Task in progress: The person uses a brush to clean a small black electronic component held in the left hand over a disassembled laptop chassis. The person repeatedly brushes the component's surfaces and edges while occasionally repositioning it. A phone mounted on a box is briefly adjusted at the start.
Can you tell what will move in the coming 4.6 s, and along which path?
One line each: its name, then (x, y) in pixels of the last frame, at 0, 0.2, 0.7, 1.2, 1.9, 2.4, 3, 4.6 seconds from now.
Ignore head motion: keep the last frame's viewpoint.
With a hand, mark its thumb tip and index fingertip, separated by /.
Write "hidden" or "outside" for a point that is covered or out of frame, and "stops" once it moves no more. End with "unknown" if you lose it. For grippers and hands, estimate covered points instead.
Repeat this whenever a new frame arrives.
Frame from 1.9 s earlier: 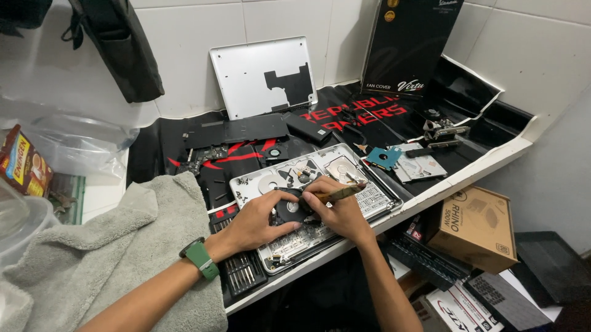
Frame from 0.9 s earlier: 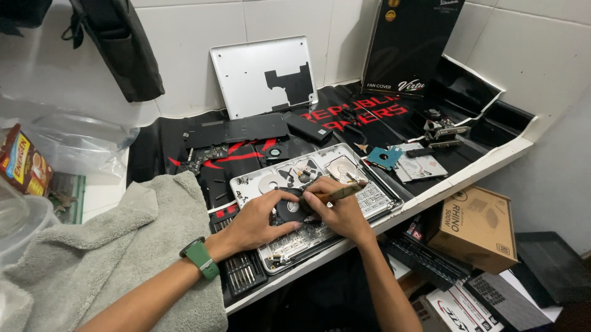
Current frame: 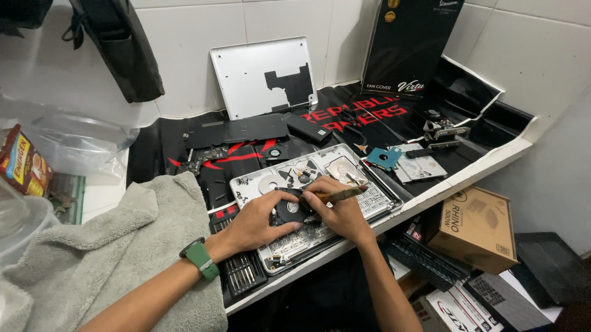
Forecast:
wooden-handled cleaning brush: (337, 196) (336, 194) (337, 195) (337, 195) (337, 194) (337, 194) (315, 187) hidden
right hand: (303, 193)/(304, 197) (304, 195)/(305, 199) (303, 194)/(304, 198) (303, 193)/(304, 198) (304, 193)/(307, 198) (304, 193)/(308, 199) (308, 198)/(319, 196) outside

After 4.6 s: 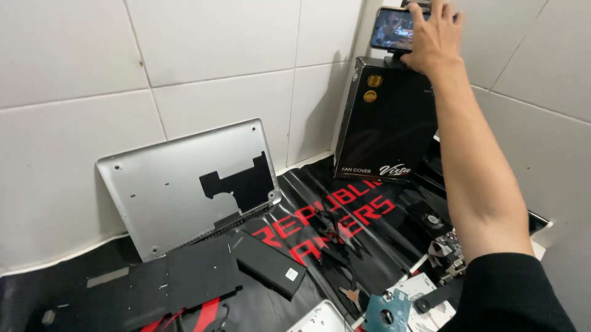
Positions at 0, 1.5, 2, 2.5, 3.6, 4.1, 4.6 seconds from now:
right hand: (404, 58)/(412, 5) (403, 51)/outside (378, 62)/(391, 13) outside outside outside outside

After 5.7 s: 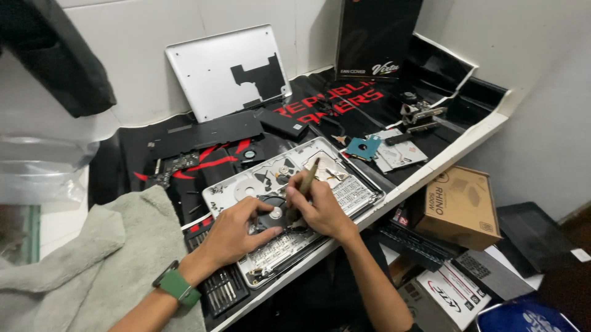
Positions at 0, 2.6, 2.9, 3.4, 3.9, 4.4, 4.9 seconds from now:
small black electronic component (drive casing): (274, 215) (274, 212) (268, 217) (275, 213) (275, 213) (273, 189) (256, 194)
wooden-handled cleaning brush: (304, 187) hidden (298, 198) (298, 190) (304, 185) (296, 170) (277, 226)
left hand: (279, 232)/(271, 209) (275, 229)/(275, 206) (277, 236)/(270, 216) (277, 230)/(270, 209) (275, 228)/(272, 208) (261, 198)/(250, 184) (250, 188)/(238, 200)
right hand: (281, 190)/(282, 192) (288, 180)/(290, 176) (282, 203)/(281, 201) (283, 188)/(282, 187) (289, 188)/(287, 197) (286, 190)/(304, 182) (272, 207)/(282, 205)

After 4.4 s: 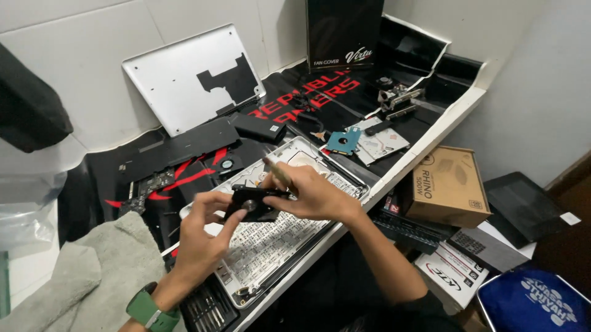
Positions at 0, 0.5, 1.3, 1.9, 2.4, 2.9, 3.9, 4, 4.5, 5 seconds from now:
small black electronic component (drive casing): (253, 204) (238, 210) (244, 217) (243, 215) (245, 216) (242, 212) stops
wooden-handled cleaning brush: (280, 175) (264, 235) (258, 188) (258, 183) (255, 186) (271, 196) (278, 195) (276, 193) (280, 194) (281, 193)
left hand: (242, 215)/(229, 201) (231, 204)/(221, 217) (250, 223)/(242, 199) (249, 221)/(233, 194) (251, 219)/(235, 194) (249, 218)/(233, 193) (246, 220)/(231, 195) (246, 219)/(230, 194) (243, 216)/(232, 192) (243, 214)/(233, 191)
right hand: (268, 202)/(284, 192) (256, 221)/(265, 219) (233, 195)/(238, 191) (233, 188)/(237, 191) (235, 194)/(246, 196) (240, 201)/(238, 195) (248, 200)/(244, 199) (249, 202)/(249, 204) (246, 198)/(242, 192) (249, 199)/(247, 198)

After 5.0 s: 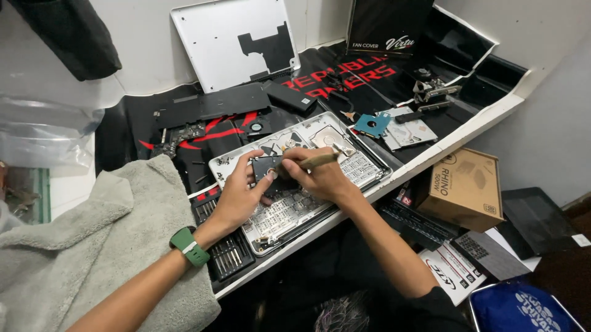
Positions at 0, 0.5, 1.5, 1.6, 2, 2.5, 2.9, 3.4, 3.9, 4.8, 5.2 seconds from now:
small black electronic component (drive casing): (272, 172) (271, 171) (271, 156) (271, 156) (261, 158) (258, 158) (264, 159) (262, 163) (265, 170) (270, 170) (270, 172)
wooden-handled cleaning brush: (312, 162) (310, 161) (297, 163) (294, 168) (286, 172) (302, 163) (329, 164) (321, 176) (321, 171) (309, 167) (312, 165)
left hand: (273, 176)/(265, 153) (271, 176)/(264, 152) (263, 169)/(262, 147) (252, 162)/(257, 144) (260, 169)/(245, 140) (258, 169)/(240, 139) (256, 172)/(241, 146) (260, 176)/(245, 144) (263, 181)/(251, 149) (267, 176)/(257, 151) (268, 179)/(263, 154)
right hand: (281, 162)/(278, 162) (283, 163)/(281, 166) (290, 153)/(287, 151) (287, 156)/(285, 153) (285, 160)/(272, 162) (292, 156)/(277, 149) (309, 162)/(294, 156) (289, 164)/(289, 151) (280, 166)/(281, 162) (276, 171)/(277, 167) (277, 165)/(280, 161)

